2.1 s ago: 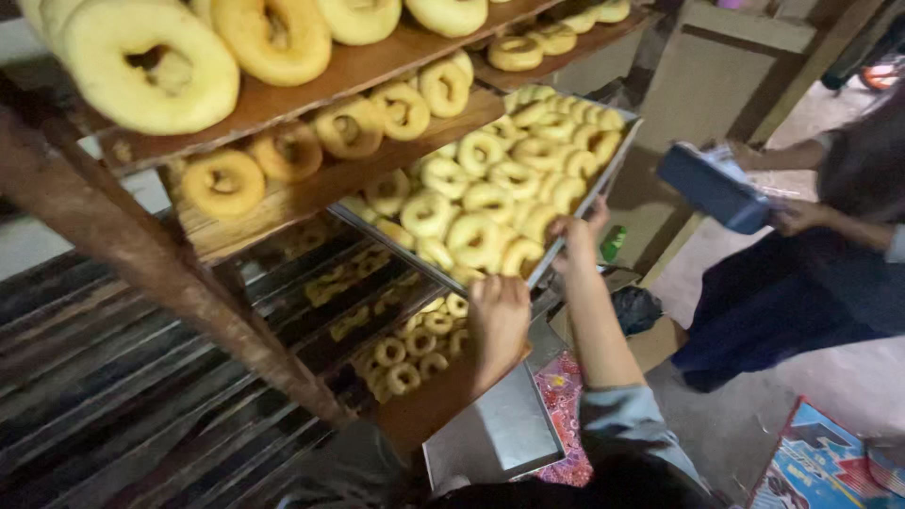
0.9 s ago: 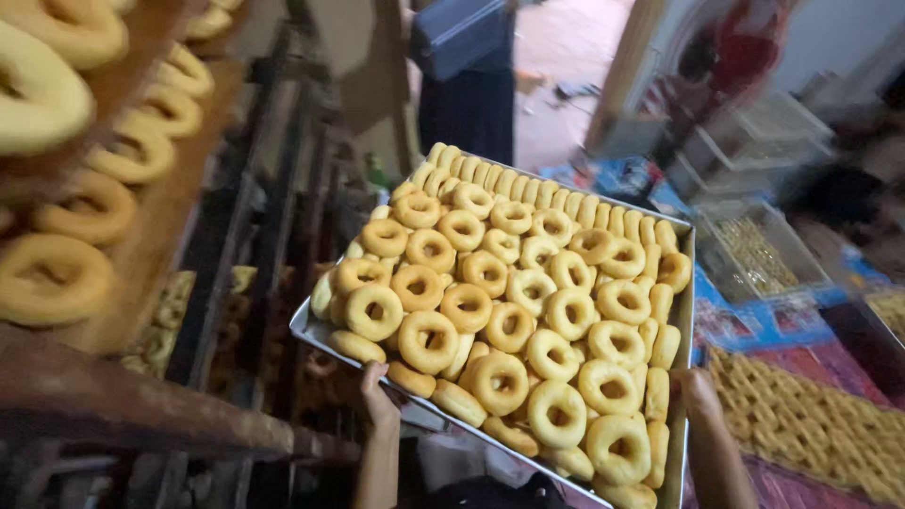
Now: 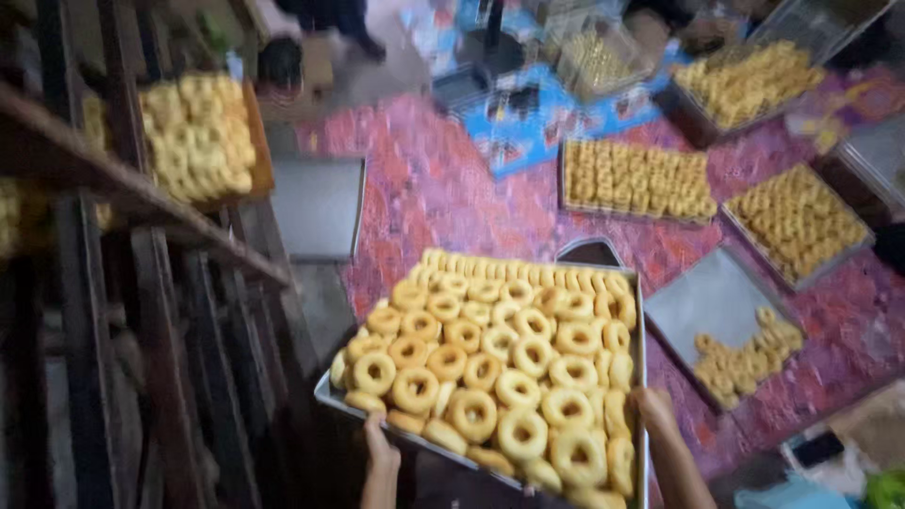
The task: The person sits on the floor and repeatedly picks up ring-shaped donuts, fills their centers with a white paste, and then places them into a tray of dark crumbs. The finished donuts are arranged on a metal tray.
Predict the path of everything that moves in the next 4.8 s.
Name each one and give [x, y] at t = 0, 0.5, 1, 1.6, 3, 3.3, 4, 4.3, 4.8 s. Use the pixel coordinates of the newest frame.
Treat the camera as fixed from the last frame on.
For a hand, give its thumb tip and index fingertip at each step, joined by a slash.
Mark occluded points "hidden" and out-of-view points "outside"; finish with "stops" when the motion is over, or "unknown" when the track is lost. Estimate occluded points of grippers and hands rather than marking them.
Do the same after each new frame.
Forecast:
metal tray full of donuts: [492, 365] [488, 400] [512, 385] [446, 370] [433, 347] [446, 365] stops
partly filled metal tray: [724, 328] [724, 328] [724, 328] [724, 328] [724, 328] [724, 328] [724, 328] [796, 297] [787, 280]
left hand: [381, 409]/[378, 398] [391, 473]/[396, 467] [477, 479]/[471, 468] [421, 429]/[422, 420] [545, 350]/[543, 356] [580, 358]/[575, 364] [664, 391]/[653, 379] [644, 390]/[630, 385] [655, 391]/[640, 389]
right hand: [631, 393]/[627, 401] [617, 368]/[618, 373] [615, 329]/[611, 334] [525, 332]/[520, 332] [627, 351]/[634, 367] [638, 318]/[638, 326] [668, 327]/[658, 325] [730, 336]/[729, 337] [701, 323]/[706, 326]

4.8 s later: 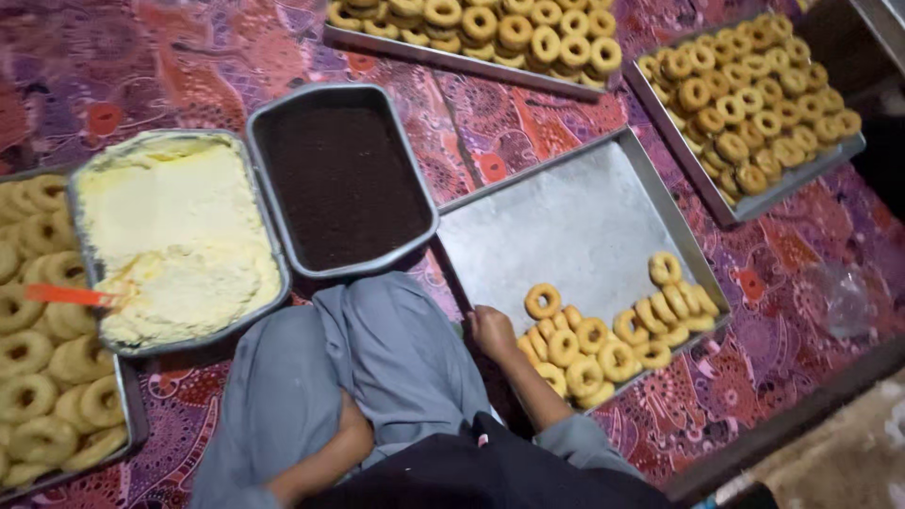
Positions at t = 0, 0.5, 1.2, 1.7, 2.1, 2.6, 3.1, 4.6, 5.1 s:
partly filled metal tray: [580, 269] [563, 268] [549, 259] [549, 253] [559, 256] [568, 271] stops
golden ring donut: hidden hidden [489, 206] [489, 206] [489, 206] [489, 206] [453, 227] [212, 410] [200, 398]
golden ring donut: hidden hidden [626, 158] [626, 158] [596, 171] [539, 194] [471, 199] [87, 447] [113, 386]
golden ring donut: hidden hidden [658, 257] [637, 256] stops
left hand: [380, 419]/[362, 413] [408, 374]/[398, 374] [439, 269]/[438, 276] [447, 277]/[449, 279] [467, 325]/[463, 317] [465, 302]/[469, 293] [357, 381]/[358, 371] [171, 428]/[187, 395] [149, 434]/[169, 394]
right hand: [468, 314]/[476, 319] [558, 256]/[564, 244] [628, 255]/[647, 247] [548, 228]/[551, 226] [572, 196]/[596, 182] [516, 232]/[518, 212] [457, 222]/[470, 208] [185, 410]/[164, 396] [176, 401]/[170, 387]

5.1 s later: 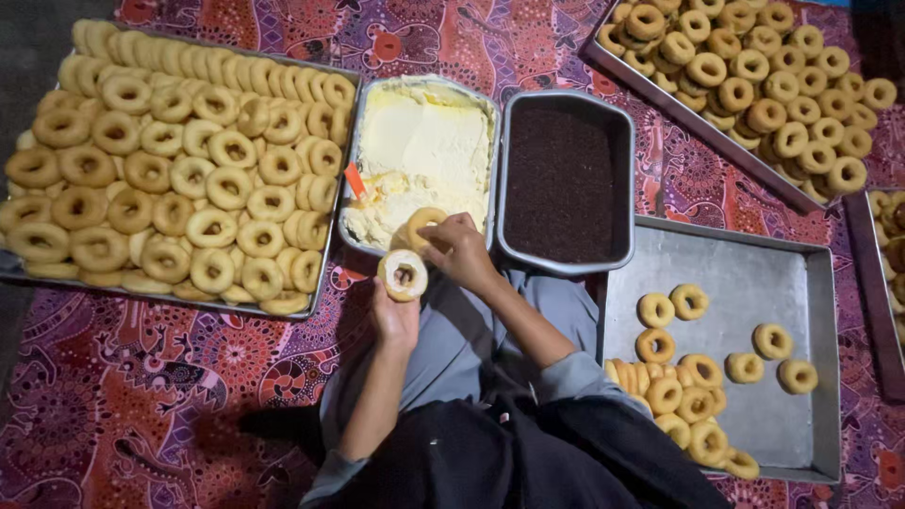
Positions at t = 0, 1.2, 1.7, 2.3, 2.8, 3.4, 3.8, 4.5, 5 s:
gray tub of dark crumbs: [567, 181] [567, 181] [567, 181] [567, 181] [567, 181] [567, 181] [567, 181] [572, 180] [596, 179]
golden ring donut: [403, 274] [547, 182] [575, 205] [632, 236] hidden hidden hidden hidden hidden
golden ring donut: [428, 229] [601, 198] [612, 181] [659, 233] stops
golden ring donut: [689, 301] [689, 301] [689, 301] [689, 301] [672, 306] [576, 294] [456, 303] [453, 284] [461, 276]
golden ring donut: [655, 310] [655, 310] [655, 310] [655, 310] [646, 308] [549, 295] [439, 290] [431, 276] [442, 264]
left hand: [374, 280]/[393, 259] [562, 181]/[559, 169] [572, 188]/[583, 192] [491, 309]/[498, 328] [440, 296]/[451, 301] [517, 339]/[515, 315] [445, 296]/[461, 291] [449, 274]/[468, 275] [455, 271]/[472, 277]
right hand: [421, 266]/[423, 253] [604, 209]/[601, 197] [622, 194]/[620, 186] [653, 232]/[666, 240] [681, 300]/[681, 314] [593, 313]/[596, 299] [599, 297]/[591, 291] [577, 268]/[565, 271] [588, 258]/[574, 255]

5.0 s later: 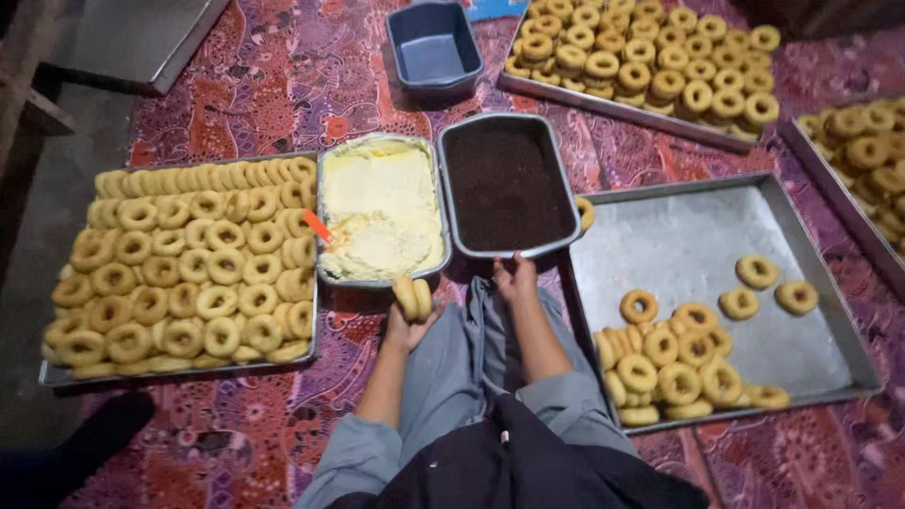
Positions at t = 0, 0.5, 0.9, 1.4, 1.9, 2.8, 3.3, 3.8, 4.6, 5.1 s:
partly filled metal tray: [714, 301] [714, 301] [714, 301] [714, 301] [714, 301] [714, 301] [693, 287] [696, 287] [720, 326] [702, 328]
gray tub of dark crumbs: [508, 185] [495, 184] [494, 193] [506, 202] [509, 207] [495, 218] stops
golden ring donut: [421, 298] [409, 297] [418, 302] [423, 308] [418, 315] [480, 334] [427, 390] [419, 373] [412, 357] [441, 314]
golden ring donut: [404, 296] [392, 296] [402, 299] [408, 301] [402, 308] [474, 320] [409, 379] [398, 366] [392, 350] [414, 333]
left hand: [405, 289]/[421, 289] [388, 293]/[413, 291] [390, 284]/[418, 287] [404, 285]/[423, 292] [396, 297]/[417, 301] [472, 313]/[485, 321] [401, 369]/[418, 364] [393, 368]/[405, 360] [392, 344]/[400, 338] [410, 329]/[410, 318]
right hand: [517, 245]/[504, 247] [499, 251]/[503, 246] [508, 251]/[503, 252] [513, 261]/[511, 262] [542, 282]/[544, 279] [535, 314]/[517, 330] [547, 347]/[553, 353] [572, 306]/[571, 312] [599, 356]/[603, 363] [452, 296]/[437, 295]

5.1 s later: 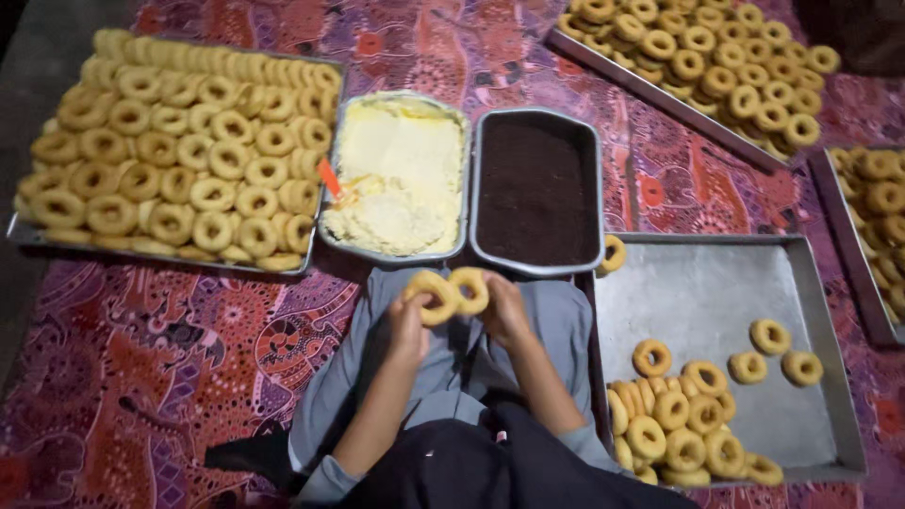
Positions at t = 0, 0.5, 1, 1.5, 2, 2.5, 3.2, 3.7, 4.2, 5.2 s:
metal tray full of donuts: [184, 153] [184, 153] [184, 153] [184, 153] [184, 153] [184, 153] [184, 153] [184, 153] [205, 162] [300, 177]
golden ring donut: [468, 291] [400, 237] [382, 242] [388, 252] [481, 215] [548, 215] [651, 236] [638, 240] [632, 257] [632, 257]
golden ring donut: [430, 298] [353, 288] [371, 277] [384, 279] [458, 240] [504, 193] [646, 243] hidden hidden hidden
left hand: [428, 296]/[430, 282] [323, 292]/[346, 276] [339, 280]/[366, 264] [360, 273]/[383, 257] [437, 234]/[453, 225] [501, 192]/[501, 200] [535, 214]/[525, 193] [290, 281]/[290, 277] [220, 248]/[218, 247] [391, 257]/[382, 245]
right hand: [484, 274]/[466, 268] [393, 246]/[392, 241] [380, 265]/[376, 247] [389, 270]/[394, 260] [486, 226]/[489, 212] [562, 212]/[559, 201] [659, 230]/[668, 238] [656, 224]/[681, 243] [689, 330]/[700, 337] [653, 358]/[662, 354]

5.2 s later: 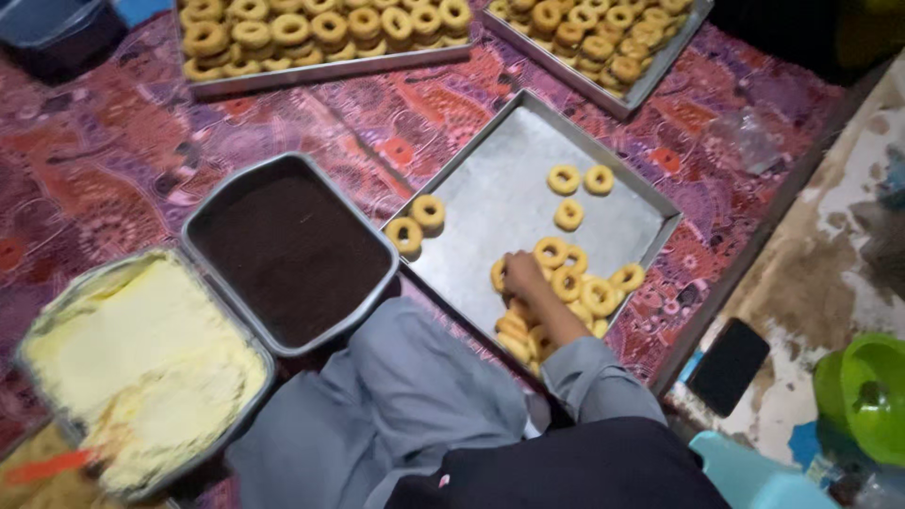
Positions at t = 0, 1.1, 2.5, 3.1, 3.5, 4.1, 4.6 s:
metal tray full of donuts: [50, 474] outside stops
browned ring donut: [506, 274] [354, 342] [192, 475] [192, 457] [293, 308] [291, 292] [430, 209]
golden ring donut: [563, 180] [346, 374] [248, 445] [232, 429] [283, 366] [318, 302] [448, 224]
left hand: [228, 440]/[211, 438] [301, 392]/[305, 369] [185, 506]/[189, 471] [183, 484]/[191, 455] [221, 406]/[227, 381] [275, 316]/[280, 299] [297, 315]/[259, 304]
right hand: [504, 272]/[507, 262] [356, 339]/[337, 325] [195, 491]/[171, 487] [208, 468]/[181, 469] [286, 324]/[277, 315] [297, 307]/[283, 293] [428, 210]/[428, 206]

